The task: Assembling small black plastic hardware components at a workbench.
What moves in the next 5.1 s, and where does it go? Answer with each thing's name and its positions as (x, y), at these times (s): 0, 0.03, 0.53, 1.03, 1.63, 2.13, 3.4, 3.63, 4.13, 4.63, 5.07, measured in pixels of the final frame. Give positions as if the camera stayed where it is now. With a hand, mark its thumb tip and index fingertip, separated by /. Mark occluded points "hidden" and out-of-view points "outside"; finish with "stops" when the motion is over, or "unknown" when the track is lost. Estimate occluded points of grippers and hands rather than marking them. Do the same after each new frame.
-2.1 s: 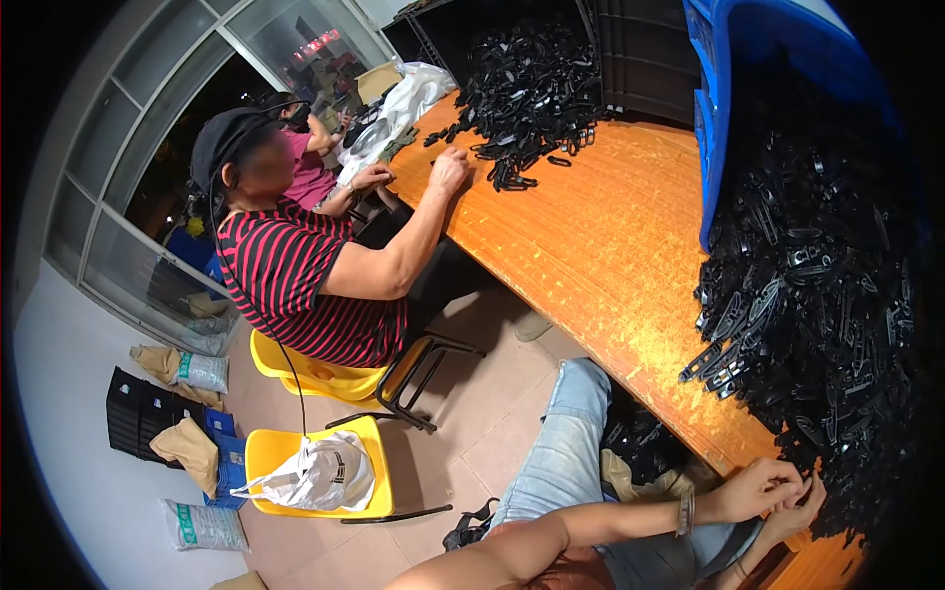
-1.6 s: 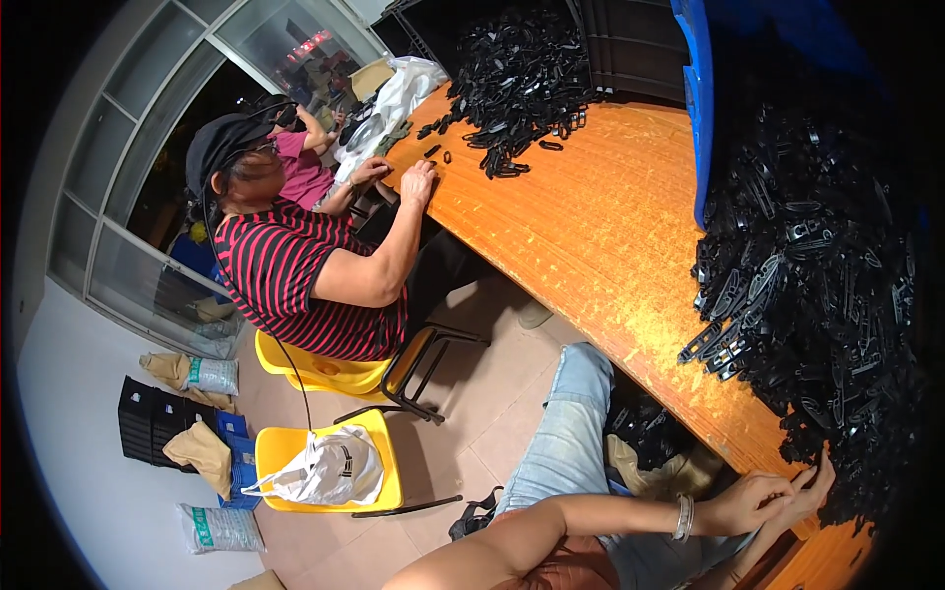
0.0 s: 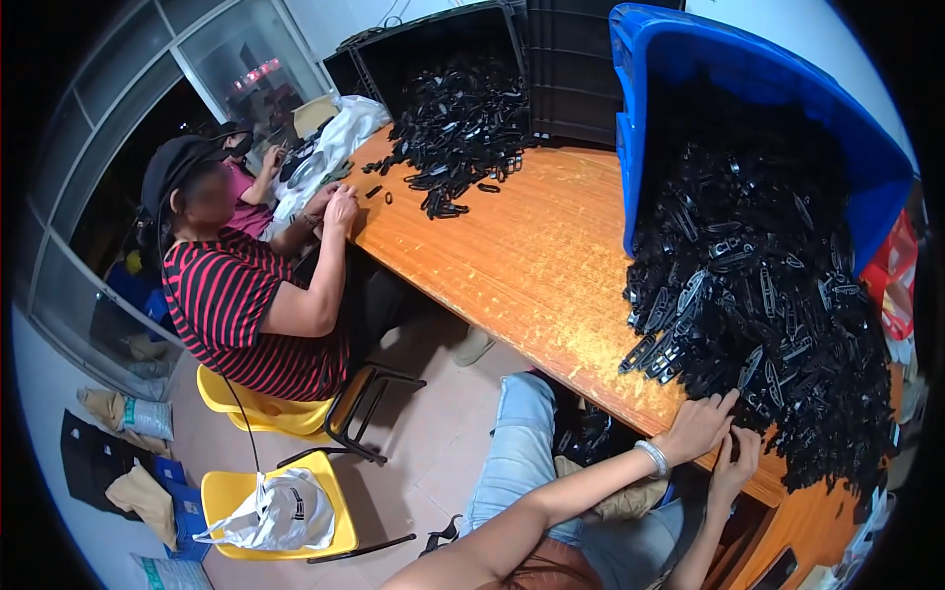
black oblong plastic housing: hidden hidden hidden (721, 442) (732, 420) (710, 447) (667, 464) hidden hidden hidden hidden
black oblong plastic housing: hidden hidden hidden hidden hidden hidden (715, 391) (715, 391) (706, 386) (690, 429) (678, 445)
left hand: (728, 416)/(735, 389) (728, 415)/(734, 387) (725, 425)/(732, 406) (732, 423)/(728, 414) (726, 426)/(731, 403) (715, 443)/(714, 435) (667, 468)/(674, 462) (687, 422)/(690, 414) (695, 400)/(697, 382) (690, 445)/(699, 415) (681, 453)/(688, 437)
right hand: (732, 436)/(736, 427) (732, 436)/(736, 427) (739, 437)/(745, 430) (739, 440)/(746, 426) (745, 438)/(751, 431) (745, 463)/(747, 464) (676, 480)/(679, 465) (680, 477)/(682, 464) (718, 442)/(725, 435) (716, 449)/(718, 445) (700, 454)/(706, 451)

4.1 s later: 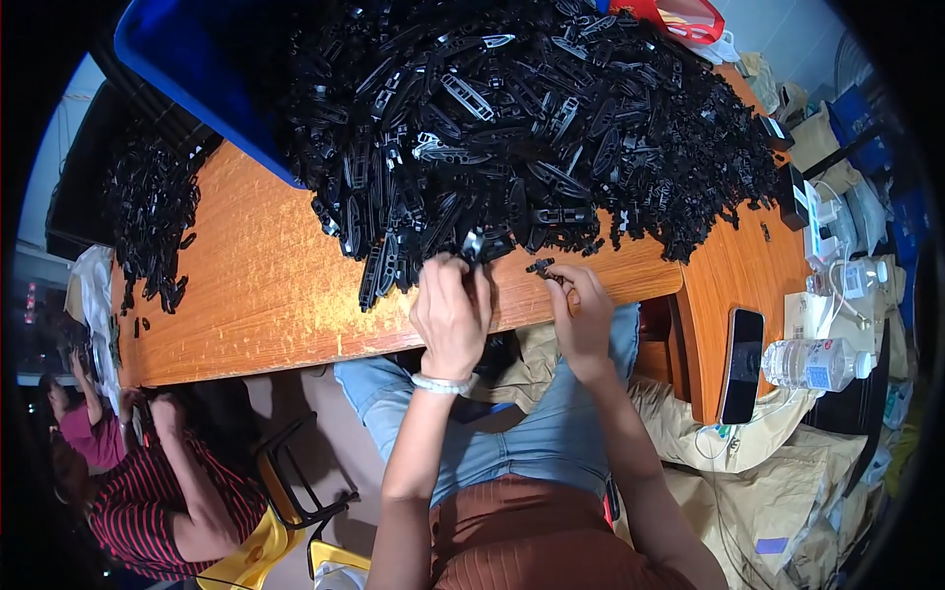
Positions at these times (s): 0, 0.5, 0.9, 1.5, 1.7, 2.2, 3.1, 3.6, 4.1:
black oblong plastic housing: (480, 248) (498, 305) (499, 329) (503, 330) (501, 330) hidden hidden hidden hidden
small black plastic clip: (552, 276) (534, 297) hidden hidden hidden hidden hidden hidden hidden
black oblong plastic housing: hidden (485, 254) (485, 254) (485, 254) (485, 254) (489, 252) (498, 279) (501, 326) (507, 332)
small black plastic clip: (539, 265) (539, 265) (539, 265) (539, 265) (539, 265) (539, 265) (552, 283) (524, 322) hidden
left hand: (479, 270)/(460, 257) (509, 323)/(492, 287) (507, 339)/(502, 315) (512, 342)/(507, 321) (508, 338)/(503, 325) (480, 273)/(477, 259) (497, 296)/(495, 274) (511, 338)/(513, 313) (505, 338)/(514, 322)
right hand: (551, 283)/(553, 271) (547, 301)/(547, 294) (532, 322)/(535, 315) (536, 330)/(539, 321) (527, 345)/(527, 320) (533, 316)/(528, 305) (568, 280)/(553, 267) (540, 326)/(536, 314) (533, 339)/(529, 317)

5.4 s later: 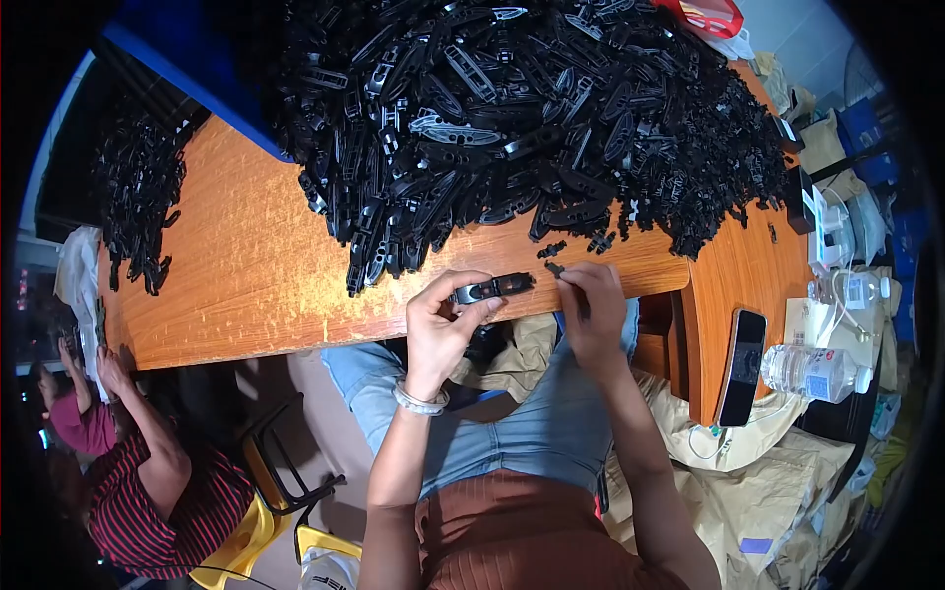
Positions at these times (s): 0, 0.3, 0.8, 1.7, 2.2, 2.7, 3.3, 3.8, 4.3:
black oblong plastic housing: (493, 288) (492, 312) (507, 321) hidden hidden hidden hidden hidden hidden
small black plastic clip: (555, 268) (516, 309) hidden hidden hidden hidden hidden hidden hidden
black oblong plastic housing: hidden hidden hidden (554, 224) (546, 276) (517, 303) hidden hidden hidden
small black plastic clip: (551, 249) (551, 249) (551, 249) (569, 260) (559, 279) (539, 304) hidden hidden hidden
black oblong plastic housing: hidden hidden hidden hidden (541, 224) (541, 224) (541, 224) (512, 250) (513, 288)
small black plastic clip: hidden hidden hidden hidden hidden hidden hidden (547, 244) (540, 283)
left hand: (494, 303)/(489, 280) (502, 323)/(501, 298) (507, 322)/(509, 313) (546, 241)/(537, 224) (519, 296)/(522, 274) (522, 316)/(516, 292) (527, 269)/(521, 250) (511, 263)/(494, 251) (506, 301)/(507, 275)
right hand: (563, 286)/(564, 277) (530, 315)/(527, 304) (536, 328)/(529, 308) (578, 266)/(576, 254) (570, 289)/(567, 276) (558, 305)/(555, 295) (556, 322)/(546, 314) (555, 251)/(561, 244) (558, 290)/(560, 279)

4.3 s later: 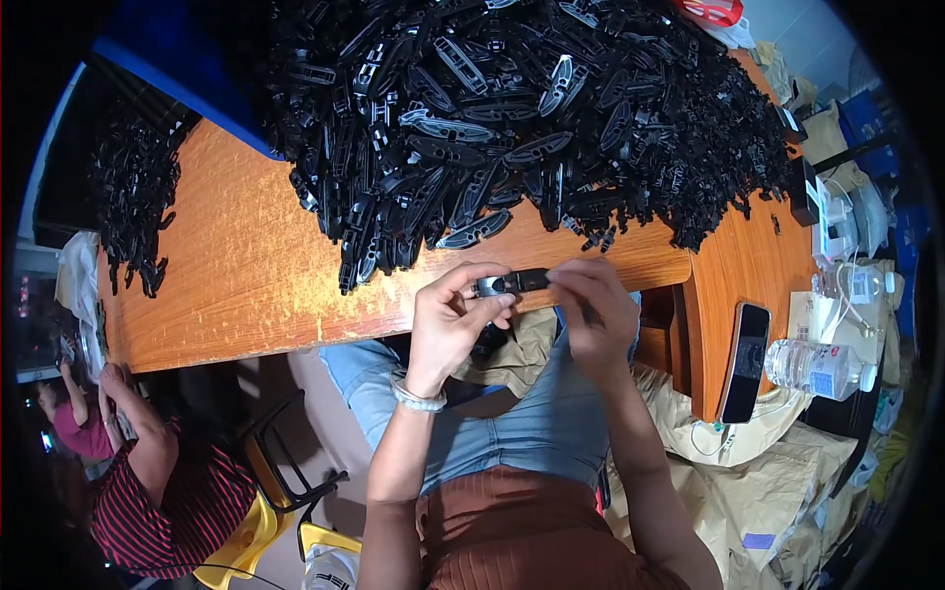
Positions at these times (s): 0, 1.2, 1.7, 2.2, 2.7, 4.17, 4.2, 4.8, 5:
black oblong plastic housing: (474, 232) (492, 242) (523, 300) (516, 313) hidden hidden hidden hidden hidden
small black plastic clip: hidden (602, 251) (564, 295) hidden hidden hidden hidden hidden hidden
black oblong plastic housing: (502, 199) (502, 199) (502, 199) (502, 199) (502, 199) (519, 304) (517, 306) (510, 316) (521, 319)
left hand: (504, 296)/(504, 269) (478, 261)/(471, 238) (522, 319)/(524, 287) (519, 324)/(521, 306) (536, 238)/(521, 232) (515, 323)/(507, 296) (517, 320)/(509, 292) (513, 326)/(516, 305) (516, 327)/(527, 306)
right hand: (556, 285)/(558, 273) (611, 255)/(608, 241) (578, 303)/(569, 287) (550, 321)/(548, 301) (569, 288)/(566, 279) (546, 295)/(543, 281) (544, 299)/(540, 285) (537, 323)/(535, 297) (544, 326)/(539, 301)

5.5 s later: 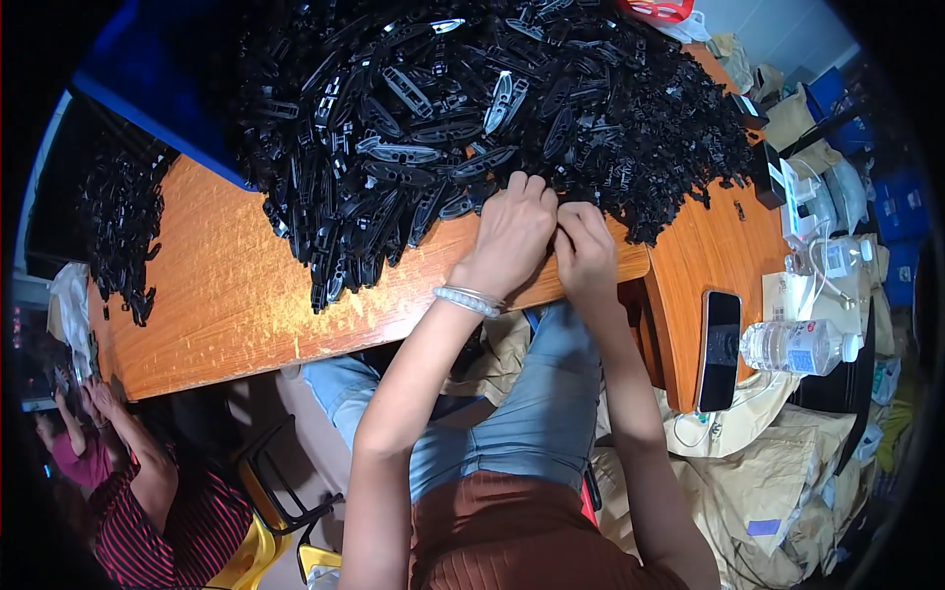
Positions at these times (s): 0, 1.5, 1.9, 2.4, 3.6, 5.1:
black oblong plastic housing: hidden hidden (396, 241) (399, 235) (463, 302) hidden
small black plastic clip: hidden (502, 234) (502, 234) (502, 234) (486, 295) hidden
small black plastic clip: hidden hidden hidden hidden (521, 242) (524, 222)
left hand: (538, 225)/(547, 198) (470, 306)/(471, 281) (475, 318)/(474, 298) (404, 242)/(390, 225) (466, 307)/(451, 263) (367, 219)/(359, 202)
right hand: (563, 230)/(562, 222) (505, 298)/(502, 292) (503, 314)/(500, 292) (496, 285)/(484, 276) (503, 300)/(495, 287) (534, 224)/(534, 220)

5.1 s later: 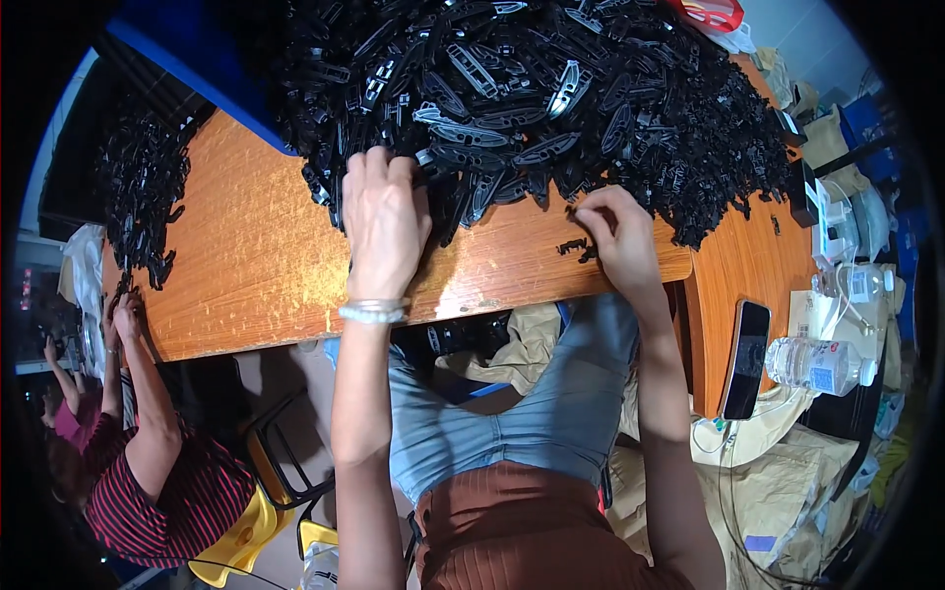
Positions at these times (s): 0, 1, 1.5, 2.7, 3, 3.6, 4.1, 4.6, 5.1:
small black plastic clip: (573, 212) (544, 271) hidden hidden hidden hidden hidden hidden hidden
black oblong plastic housing: hidden hidden hidden (365, 229) (432, 230) (511, 303) (491, 308) (531, 297) hidden
small black plastic clip: hidden hidden (573, 246) (573, 246) (576, 239) (521, 284) hidden hidden hidden
left hand: (412, 194)/(406, 176) (513, 294)/(504, 264) (545, 300)/(538, 282) (373, 225)/(351, 223) (435, 253)/(417, 243) (500, 309)/(493, 276) (512, 317)/(502, 292) (534, 313)/(533, 299) (437, 297)/(437, 295)
right hand: (582, 216)/(581, 212) (559, 274)/(551, 265) (573, 282)/(571, 280) (593, 278)/(583, 270) (579, 240)/(582, 230) (540, 290)/(532, 281) (539, 305)/(531, 297) (555, 309)/(546, 287) (528, 350)/(514, 329)

